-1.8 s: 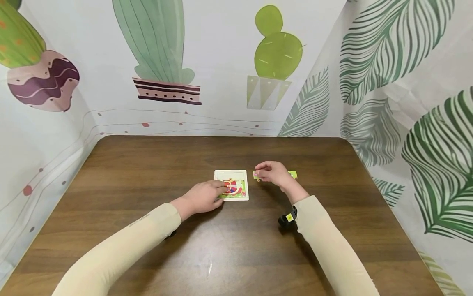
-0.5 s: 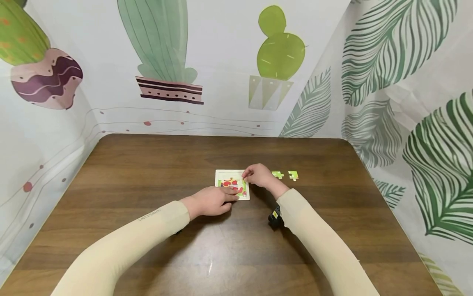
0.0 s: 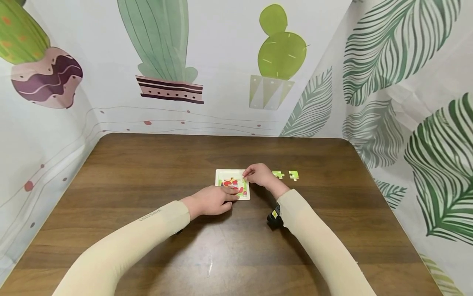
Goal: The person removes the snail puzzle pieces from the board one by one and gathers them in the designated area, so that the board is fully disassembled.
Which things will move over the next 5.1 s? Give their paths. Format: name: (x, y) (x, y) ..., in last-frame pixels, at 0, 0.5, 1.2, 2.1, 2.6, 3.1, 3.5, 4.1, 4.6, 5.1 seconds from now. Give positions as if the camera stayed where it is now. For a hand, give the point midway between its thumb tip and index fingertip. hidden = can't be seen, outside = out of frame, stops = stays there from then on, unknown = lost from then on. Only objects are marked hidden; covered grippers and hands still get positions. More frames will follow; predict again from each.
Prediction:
green and white puzzle piece with red tab: (242, 183) (243, 184) (243, 183) (243, 182) (260, 186) (281, 190) (290, 190) (296, 189) stops
right hand: (245, 178) (245, 178) (244, 178) (245, 176) (264, 180) (284, 184) (294, 185) (300, 184) stops

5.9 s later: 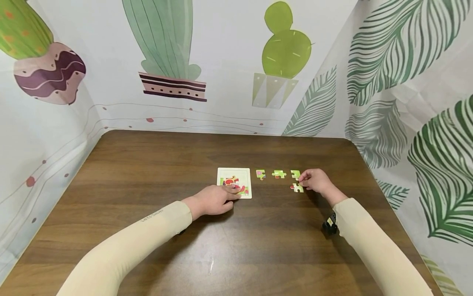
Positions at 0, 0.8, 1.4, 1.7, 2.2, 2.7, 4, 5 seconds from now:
left hand: (237, 200) (237, 199) (233, 198) (226, 198) stops
right hand: (302, 184) (288, 173) (253, 174) (245, 174) (240, 176) (238, 177) (238, 177) (243, 170)

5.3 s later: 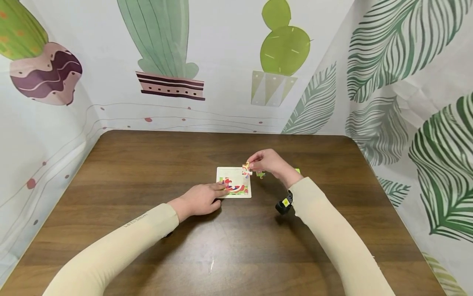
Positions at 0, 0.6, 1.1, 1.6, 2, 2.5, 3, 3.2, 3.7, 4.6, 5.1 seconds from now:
red, yellow and purple snail shell puzzle piece: (247, 170) (265, 175) (275, 179) (280, 183) (280, 183) (280, 184) (281, 184) (281, 184) (280, 184) hidden hidden
right hand: (249, 165) (268, 170) (278, 174) (282, 178) (283, 178) (283, 180) (284, 179) (283, 180) (282, 177) (255, 172) (244, 173)

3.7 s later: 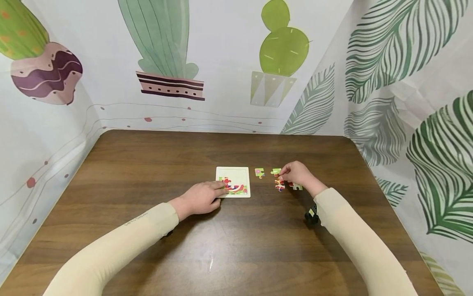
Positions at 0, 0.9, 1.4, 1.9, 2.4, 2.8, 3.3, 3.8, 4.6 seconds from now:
right hand: (281, 177) (254, 171) (243, 172) (231, 176) (230, 177) stops

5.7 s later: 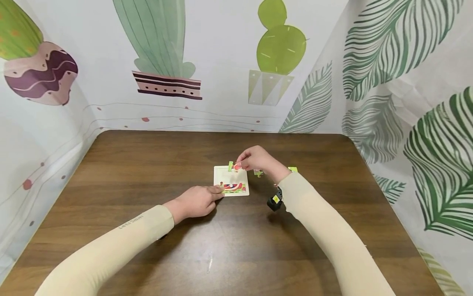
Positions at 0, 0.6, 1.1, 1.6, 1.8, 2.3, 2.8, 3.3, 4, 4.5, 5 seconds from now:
green puzzle piece with red snail head: (234, 167) (247, 173) (256, 178) (260, 183) stops
right hand: (238, 165) (251, 170) (260, 176) (264, 180) (264, 181) (265, 180) (265, 180) (264, 180) (256, 179) (244, 182) (243, 182)

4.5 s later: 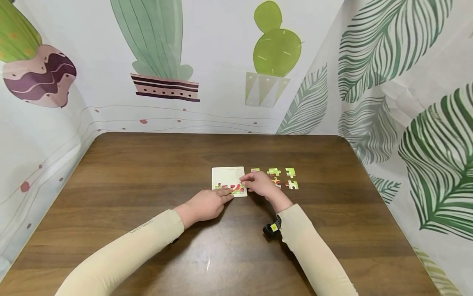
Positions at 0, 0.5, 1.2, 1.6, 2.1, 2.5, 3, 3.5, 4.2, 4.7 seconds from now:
green corner puzzle piece with red snail tail: (239, 189) (239, 188) (239, 188) (239, 188) (238, 188) (238, 187) (243, 184) (255, 181) (290, 191) (298, 197)
right hand: (242, 183) (241, 183) (241, 183) (241, 182) (240, 184) (240, 184) (244, 179) (258, 177) (292, 187) (299, 193)

